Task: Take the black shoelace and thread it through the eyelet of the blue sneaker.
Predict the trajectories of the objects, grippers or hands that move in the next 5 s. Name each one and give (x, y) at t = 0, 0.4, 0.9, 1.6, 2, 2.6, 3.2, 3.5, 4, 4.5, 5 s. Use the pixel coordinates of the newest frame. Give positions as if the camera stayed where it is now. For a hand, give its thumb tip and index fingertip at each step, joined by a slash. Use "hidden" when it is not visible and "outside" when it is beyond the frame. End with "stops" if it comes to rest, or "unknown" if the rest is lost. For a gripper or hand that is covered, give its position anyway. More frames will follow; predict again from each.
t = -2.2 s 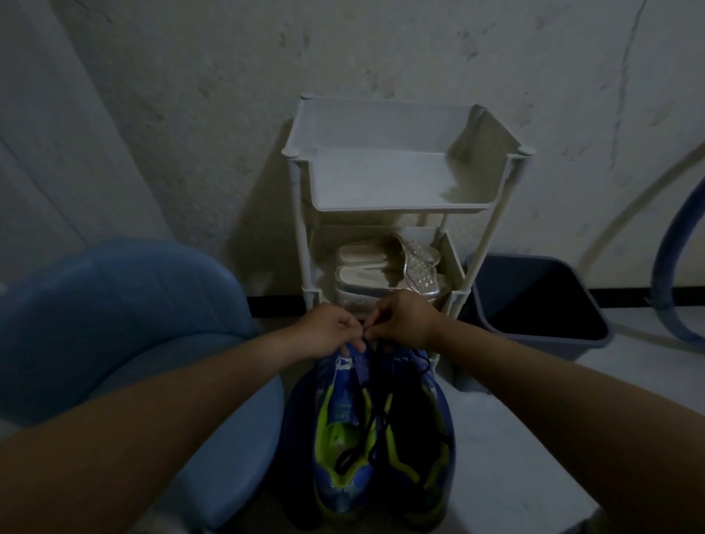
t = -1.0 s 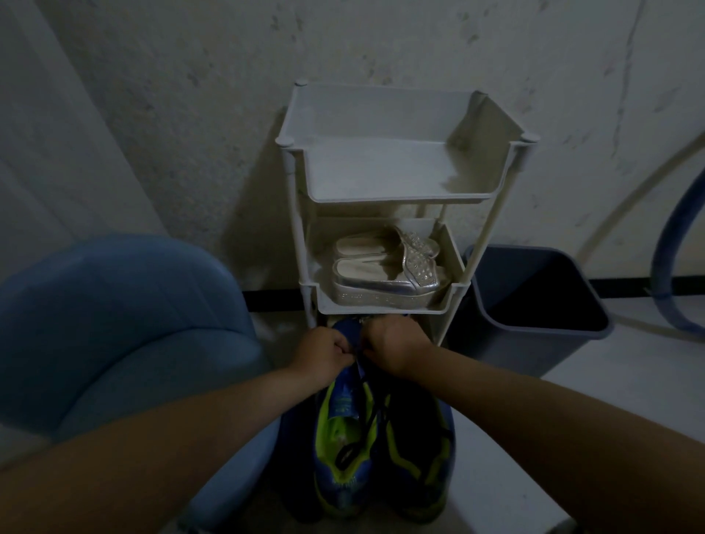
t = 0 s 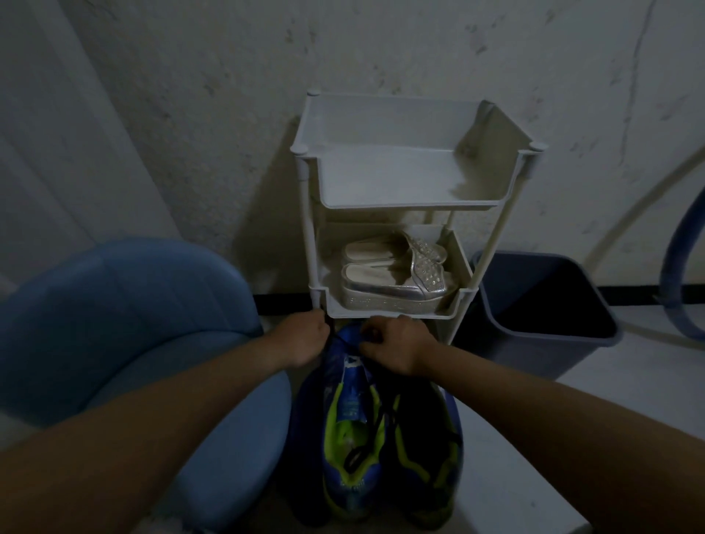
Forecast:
black shoelace: (342, 344) (330, 335) (322, 341) (287, 325) (287, 343) (343, 316) (360, 338) (377, 330) (365, 332) (355, 336) (363, 363)
left hand: (321, 319)/(318, 333) (300, 278)/(305, 285) (292, 329)/(275, 340) (272, 269)/(270, 287) (287, 309)/(298, 305) (282, 251)/(300, 275) (359, 291)/(376, 305) (354, 288)/(365, 301) (354, 306)/(349, 311) (349, 319)/(349, 326) (358, 371)/(335, 368)
right hand: (359, 349)/(362, 333) (350, 365)/(359, 343) (352, 367)/(360, 341) (339, 358)/(344, 314) (308, 341)/(299, 280) (386, 322)/(387, 331) (377, 331)/(351, 303) (370, 309)/(357, 308) (362, 309)/(348, 314) (349, 322)/(352, 321) (351, 345)/(355, 345)

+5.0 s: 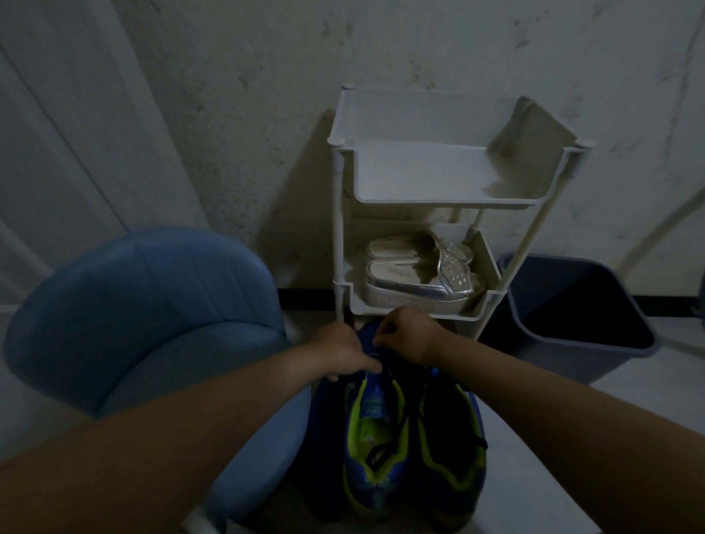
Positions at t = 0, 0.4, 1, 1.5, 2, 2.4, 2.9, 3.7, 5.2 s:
black shoelace: (386, 360) (368, 357) (364, 356) (363, 354) (360, 354) (351, 342) (349, 331) (327, 337) (373, 353)
left hand: (381, 368)/(358, 364) (356, 360)/(358, 363) (352, 360)/(360, 365) (354, 358)/(363, 358) (353, 350)/(360, 354) (337, 335)/(338, 331) (345, 316)/(341, 314) (323, 294)/(309, 299) (352, 356)/(353, 344)
right hand: (374, 341)/(378, 341) (367, 353)/(374, 349) (367, 348)/(373, 341) (364, 355)/(366, 351) (374, 346)/(370, 351) (377, 356)/(371, 333) (403, 345)/(381, 330) (405, 347)/(388, 343) (396, 350)/(400, 345)

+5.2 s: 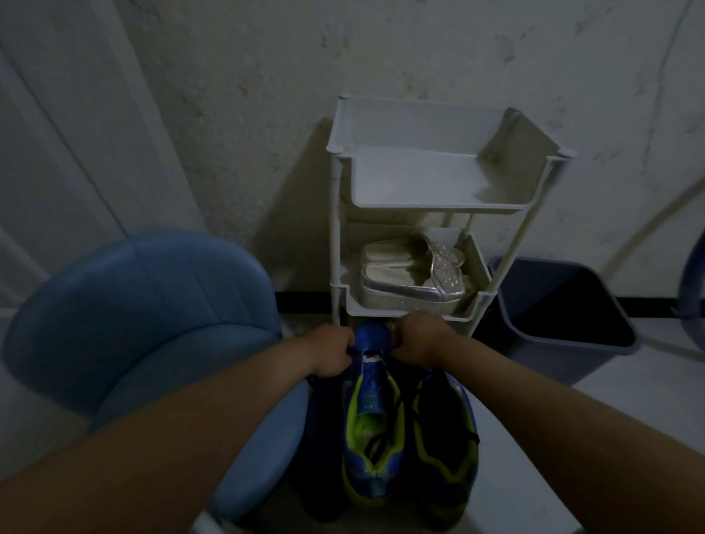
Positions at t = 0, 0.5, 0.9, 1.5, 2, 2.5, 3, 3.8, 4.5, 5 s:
black shoelace: (369, 353) (347, 348) (344, 329) (352, 292) (353, 355) (368, 355) (334, 339) (329, 319) (356, 240) (358, 181)
blue sneaker with neon green lining: (371, 416) (371, 416) (371, 416) (371, 416) (371, 416) (373, 419) (374, 420) (423, 458) stops
left hand: (348, 357)/(350, 344) (331, 338)/(319, 349) (328, 276)/(313, 290) (337, 187)/(336, 208) (355, 317)/(337, 303) (353, 349)/(348, 351) (295, 322)/(295, 329) (295, 252)/(291, 264) (340, 21)/outside outside
right hand: (391, 350)/(395, 345) (400, 330)/(407, 332) (405, 285)/(396, 287) (414, 230)/(385, 200) (416, 284)/(398, 285) (374, 362)/(383, 348) (370, 363)/(371, 351) (402, 258)/(391, 258) (441, 56)/(414, 13) outside

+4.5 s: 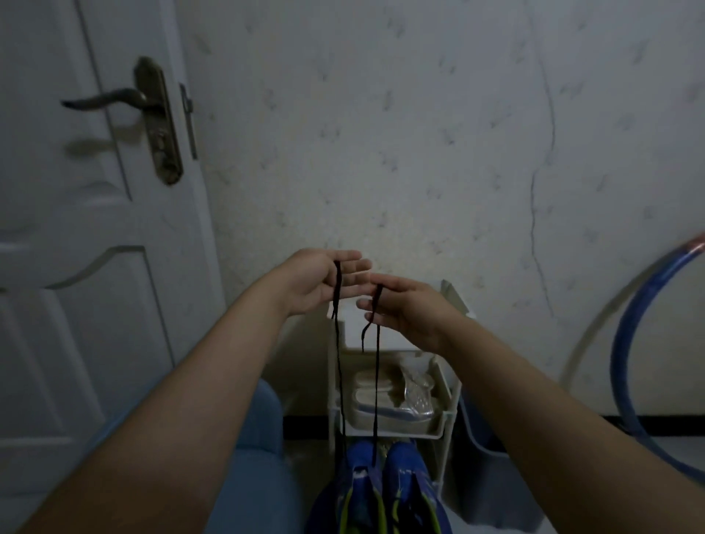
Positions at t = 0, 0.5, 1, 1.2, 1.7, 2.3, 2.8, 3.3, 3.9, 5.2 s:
black shoelace: (342, 380) (342, 353) (325, 378) (296, 439) (304, 513) (307, 519) (309, 516) (359, 446) (364, 469) (345, 474)
blue sneaker with neon green lining: (362, 504) (362, 504) (362, 504) (362, 504) (362, 504) (362, 504) (362, 504) (362, 504) (354, 506) (360, 522)
left hand: (334, 288)/(361, 263) (337, 202)/(355, 231) (345, 231)/(354, 249) (345, 316)/(348, 328) (317, 454)/(308, 463) (361, 477)/(352, 452) (359, 470)/(351, 451) (360, 433)/(360, 440) (360, 477)/(346, 474) (341, 469)/(343, 475)
right hand: (376, 298)/(365, 279) (379, 229)/(368, 240) (371, 236)/(359, 246) (371, 295)/(363, 302) (378, 452)/(381, 453) (378, 462)/(377, 456) (379, 449)/(383, 445) (366, 433)/(366, 428) (364, 457)/(366, 456) (354, 470)/(356, 472)

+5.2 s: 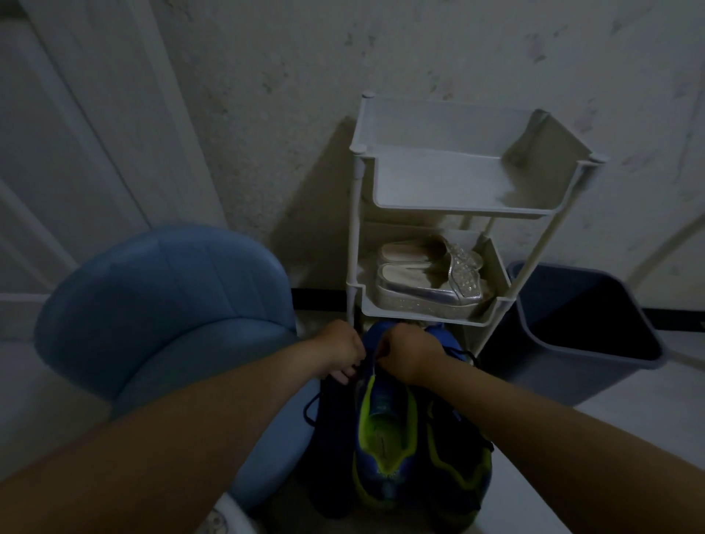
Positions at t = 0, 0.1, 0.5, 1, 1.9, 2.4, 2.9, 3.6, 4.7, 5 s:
black shoelace: (367, 358) (362, 351) (363, 331) (364, 314) (365, 308) (353, 307) (336, 360) (360, 360) (302, 401) (304, 382)
left hand: (362, 353)/(364, 359) (356, 337)/(357, 346) (354, 288)/(358, 298) (368, 315)/(367, 330) (375, 311)/(376, 328) (334, 258)/(351, 260) (320, 347)/(325, 346) (341, 372)/(339, 382) (307, 404)/(283, 392) (338, 372)/(330, 379)
right hand: (378, 355)/(379, 356) (379, 355)/(380, 356) (367, 340)/(369, 342) (373, 294)/(373, 305) (371, 283)/(370, 299) (365, 318)/(362, 324) (397, 342)/(381, 338) (390, 370)/(394, 342) (360, 347)/(361, 340) (355, 339)/(351, 345)

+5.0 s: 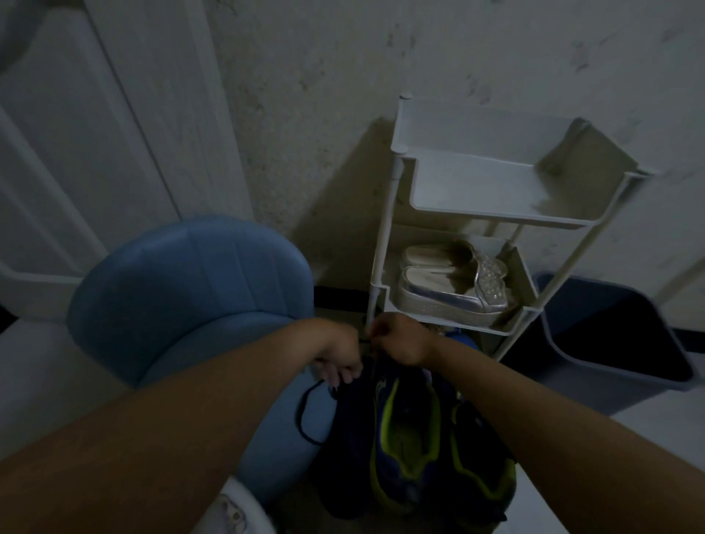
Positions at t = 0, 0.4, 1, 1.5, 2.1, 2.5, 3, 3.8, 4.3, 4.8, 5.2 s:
black shoelace: (325, 380) (390, 321) (403, 313) (395, 298) (398, 291) (412, 268) (376, 337) (410, 328) (404, 349) (416, 361) (422, 363)
left hand: (359, 372)/(352, 378) (389, 322)/(398, 323) (411, 299)/(409, 308) (407, 267)/(401, 266) (406, 241)/(412, 250) (380, 249)/(384, 257) (317, 311)/(310, 303) (413, 316)/(411, 329) (400, 337)/(399, 345) (406, 358)/(404, 361) (412, 356)/(409, 358)
right hand: (378, 340)/(373, 346) (397, 306)/(400, 299) (415, 293)/(417, 279) (394, 313)/(399, 321) (414, 284)/(411, 276) (426, 284)/(423, 300) (444, 327)/(451, 340) (416, 329)/(424, 337) (412, 349)/(421, 340) (426, 363)/(435, 354) (426, 367)/(437, 364)

